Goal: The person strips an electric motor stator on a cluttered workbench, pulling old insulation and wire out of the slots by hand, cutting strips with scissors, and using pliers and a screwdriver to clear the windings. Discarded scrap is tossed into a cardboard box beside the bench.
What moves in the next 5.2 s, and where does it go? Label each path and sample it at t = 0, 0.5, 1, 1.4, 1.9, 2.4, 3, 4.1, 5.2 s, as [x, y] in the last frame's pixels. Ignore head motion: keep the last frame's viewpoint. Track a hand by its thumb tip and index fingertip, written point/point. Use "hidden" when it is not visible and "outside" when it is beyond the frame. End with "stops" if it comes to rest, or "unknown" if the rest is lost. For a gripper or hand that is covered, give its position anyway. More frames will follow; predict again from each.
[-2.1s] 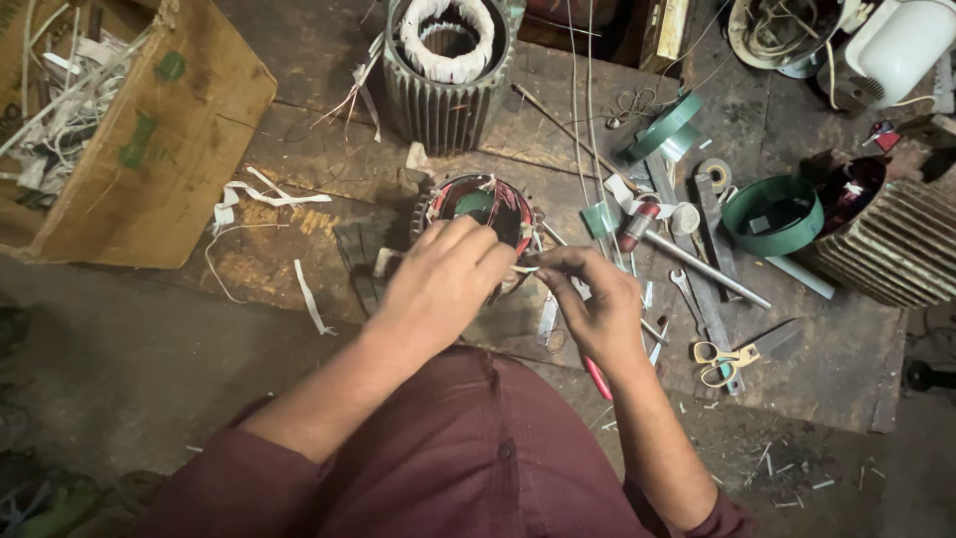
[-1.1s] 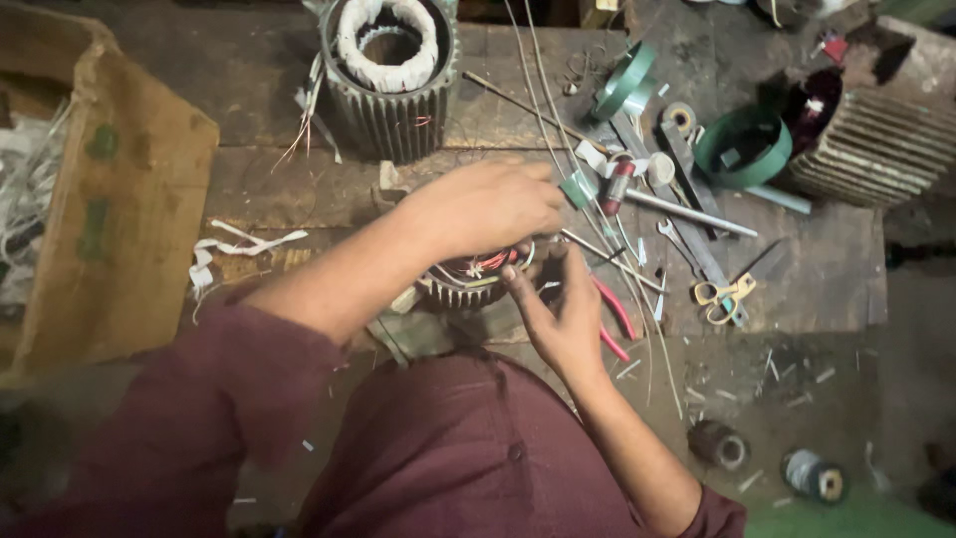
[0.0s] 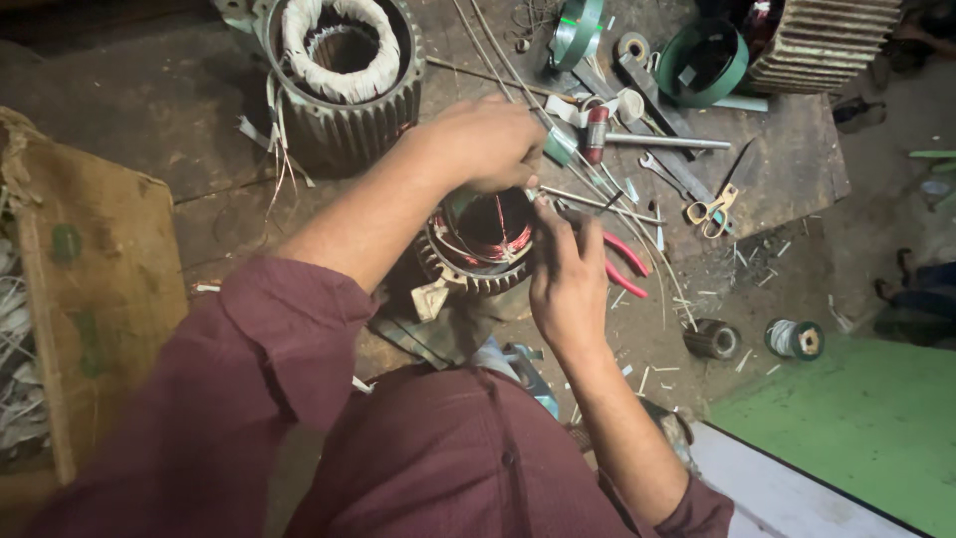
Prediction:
small motor stator with copper windings: [481, 239] [480, 239] [482, 230] [500, 266] [480, 237] [485, 245] stops
left hand: [528, 186]/[521, 166] [526, 205]/[514, 182] [431, 193]/[397, 136] [438, 297]/[400, 250] [516, 371]/[441, 327] [464, 351]/[447, 332] [448, 300]/[429, 289] [525, 206]/[522, 194] [520, 222]/[537, 200]
right hand: [540, 240]/[540, 203] [564, 269]/[573, 228] [526, 305]/[547, 255] [563, 285]/[530, 245] [505, 173]/[471, 164] [591, 73]/[562, 106] [541, 288]/[537, 257] [559, 182]/[560, 148] [595, 202]/[563, 252]

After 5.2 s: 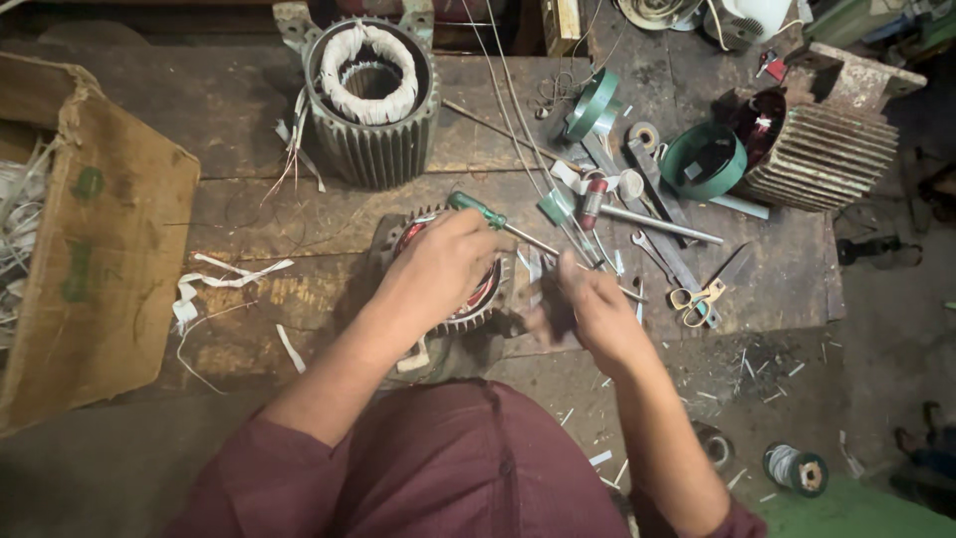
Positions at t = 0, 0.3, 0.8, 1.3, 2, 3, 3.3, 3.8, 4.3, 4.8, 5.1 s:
left hand: [487, 257]/[506, 241] [491, 250]/[494, 236] [495, 258]/[498, 246] [562, 300]/[576, 288] [515, 256]/[495, 233] [497, 251]/[491, 238] [567, 194]/[544, 210] [495, 373]/[448, 360] [276, 386]/[263, 365] [302, 283]/[366, 259] [398, 331]/[434, 329]
right hand: [563, 256]/[527, 297] [517, 278]/[510, 277] [563, 254]/[570, 245] [605, 300]/[609, 292] [550, 261]/[542, 237] outside/[916, 395] [828, 378]/[793, 385] [619, 354]/[615, 349] [515, 278]/[473, 243] [548, 299]/[548, 281] [529, 323]/[529, 313]

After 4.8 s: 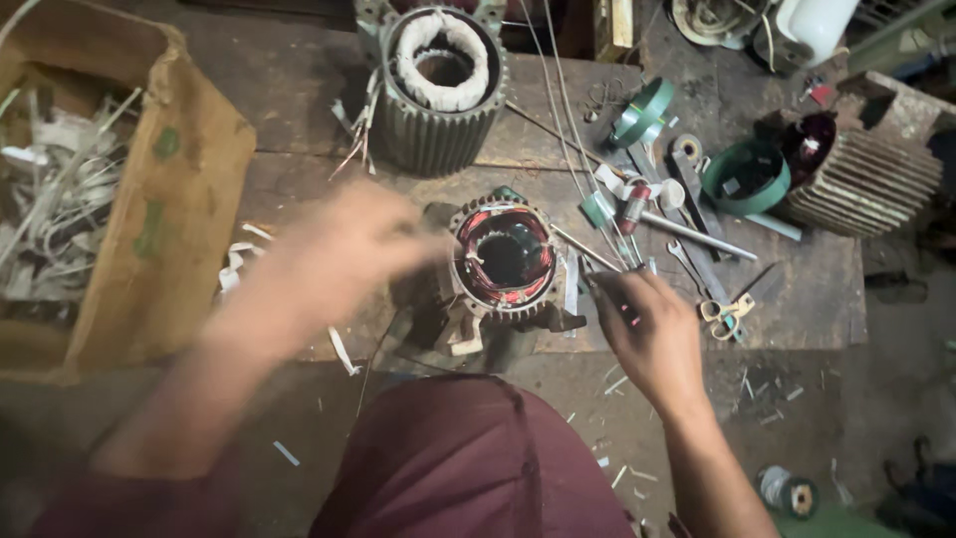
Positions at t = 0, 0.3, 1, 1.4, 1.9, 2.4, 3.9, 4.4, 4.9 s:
left hand: [374, 258]/[438, 240] [452, 315]/[489, 316] [462, 307]/[483, 297] [538, 313]/[541, 300] [509, 305]/[512, 293] [525, 310]/[517, 291] [268, 368]/[264, 360] unknown
right hand: [598, 297]/[599, 279] [573, 320]/[572, 310] [566, 320]/[567, 308] [546, 312]/[551, 301] [545, 314]/[550, 303] [533, 313]/[538, 298] [669, 320]/[678, 316] [618, 359]/[633, 360] unknown

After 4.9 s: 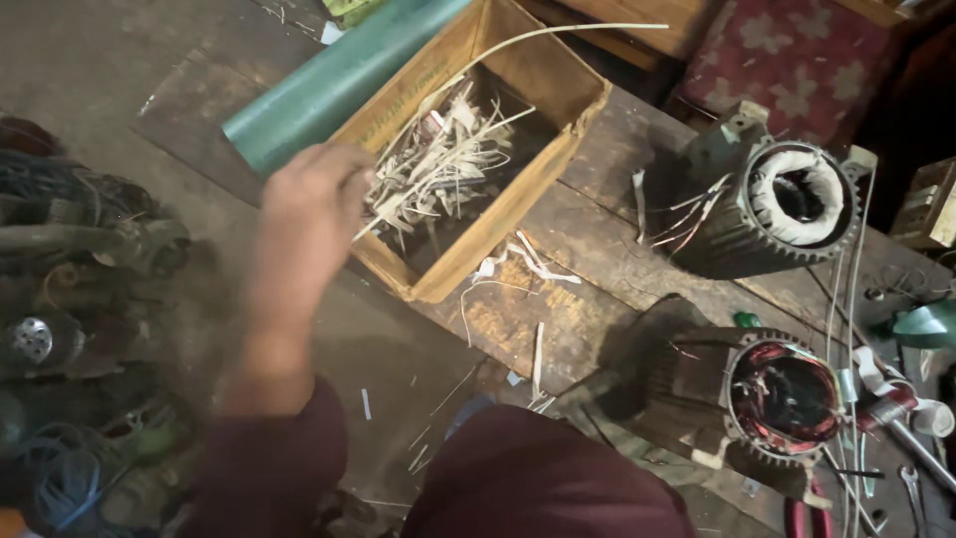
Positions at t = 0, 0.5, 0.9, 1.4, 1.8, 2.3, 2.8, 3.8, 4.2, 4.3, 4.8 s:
thin white insulation sleeve: hidden hidden [585, 355] [692, 506] [777, 423] [737, 403] outside outside outside outside outside
left hand: [369, 177]/[370, 162] [442, 187]/[450, 187] [531, 274]/[518, 258] [641, 467]/[647, 454] [700, 449]/[714, 415] [700, 449]/[702, 430] [714, 532]/[761, 537] outside outside outside outside

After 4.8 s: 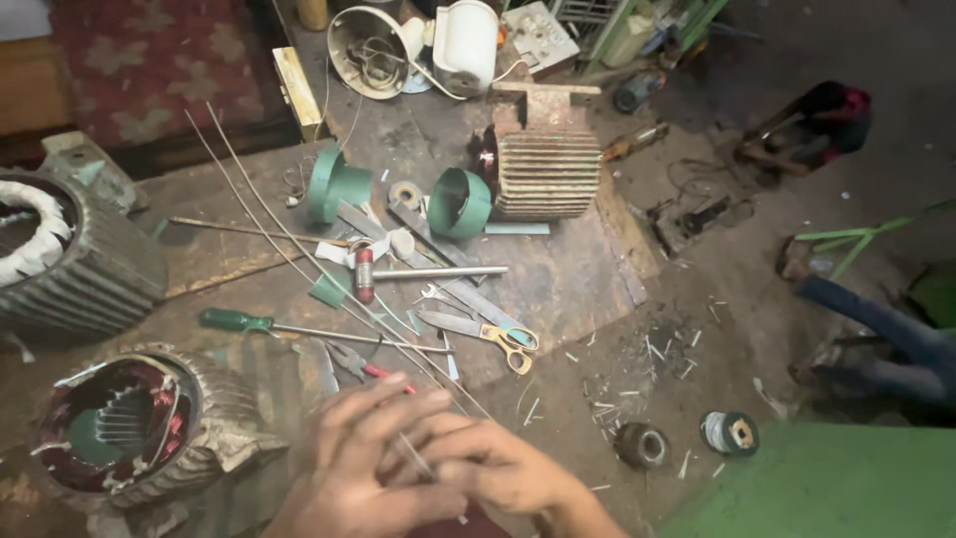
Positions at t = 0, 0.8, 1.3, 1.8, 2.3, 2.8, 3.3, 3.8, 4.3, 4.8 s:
thin white insulation sleeve: [415, 453] [188, 489] [44, 512] outside outside outside outside outside outside outside
left hand: [441, 514]/[459, 496] outside outside outside/[36, 526] outside outside outside outside outside [60, 525]/[56, 508]
right hand: [442, 471]/[424, 473] [280, 498]/[280, 485] [116, 506]/[102, 485] outside outside outside outside outside outside outside

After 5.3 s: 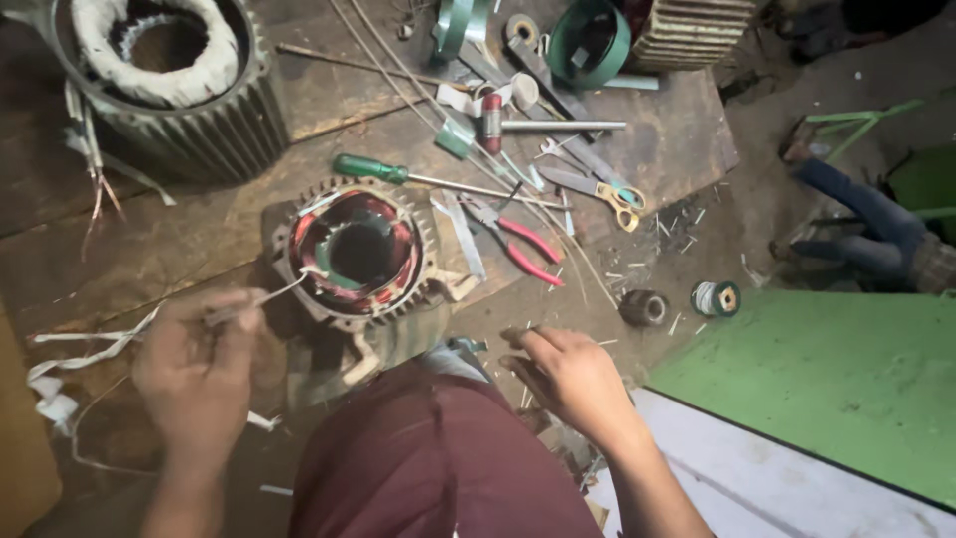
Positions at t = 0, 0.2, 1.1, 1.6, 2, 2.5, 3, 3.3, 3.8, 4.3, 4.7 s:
scissors with brass handles: [600, 191] [600, 191] [600, 191] [600, 191] [600, 191] [600, 191] [600, 191] [598, 192] [611, 238] [596, 232] [641, 212]
thin white insulation sleeve: hidden hidden hidden hidden [517, 254] [421, 247] [552, 290] [630, 197] [598, 144] [614, 200] [627, 243]
left hand: [253, 315]/[231, 294] [184, 359]/[219, 335] [336, 399]/[322, 387] [399, 395]/[392, 371] [463, 277]/[445, 255] [454, 298]/[448, 281] [531, 303]/[546, 275] [616, 207]/[611, 207] [594, 150]/[592, 156] [601, 169]/[594, 162] [679, 271]/[716, 268]
right hand: [509, 366]/[512, 342] [543, 318]/[548, 300] [515, 159]/[517, 148] [630, 181]/[619, 147] [569, 278]/[565, 251] [482, 273]/[476, 244] [572, 276]/[569, 264] [627, 212]/[633, 183] [599, 267]/[599, 276] [591, 259]/[604, 262] [638, 237]/[616, 246]

